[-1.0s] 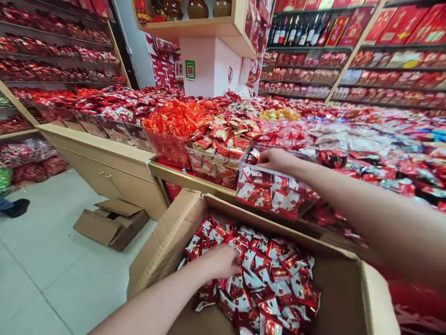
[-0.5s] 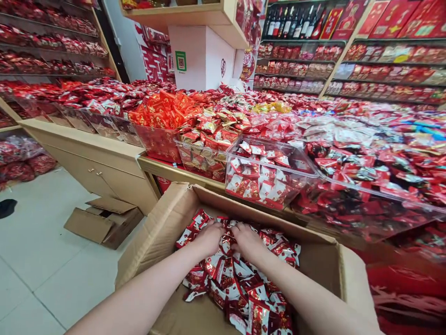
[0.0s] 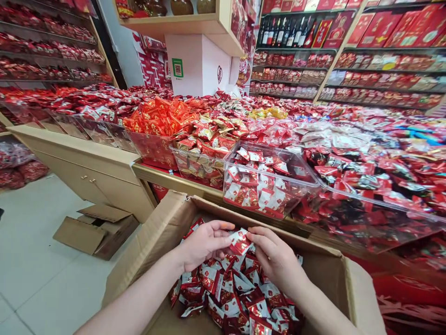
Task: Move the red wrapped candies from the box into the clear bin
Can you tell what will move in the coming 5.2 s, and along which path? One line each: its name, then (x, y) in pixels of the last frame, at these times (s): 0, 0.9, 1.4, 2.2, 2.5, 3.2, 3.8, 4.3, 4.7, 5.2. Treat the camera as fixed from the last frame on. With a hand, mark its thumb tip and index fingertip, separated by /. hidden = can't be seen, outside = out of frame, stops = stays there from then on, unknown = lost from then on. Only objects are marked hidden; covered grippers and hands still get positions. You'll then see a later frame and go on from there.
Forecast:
red and white wrapped candy: (240, 243) (254, 259) (248, 263) (271, 161) (269, 176) hidden hidden hidden hidden hidden
left hand: (234, 239)/(234, 230) (254, 270)/(241, 284) (257, 274)/(258, 278) (246, 255)/(246, 265) (244, 265)/(245, 272) (239, 277)/(244, 280) (234, 290)/(239, 284) outside/(223, 329) (234, 274)/(236, 269) (241, 256)/(242, 254)
right hand: (256, 244)/(244, 237) (262, 246)/(261, 254) (254, 253)/(256, 265) (281, 150)/(278, 153) (266, 179)/(268, 184) (246, 183)/(249, 182) (237, 148)/(243, 158) (255, 318)/(247, 299) (269, 294)/(260, 297) (250, 260)/(252, 266)

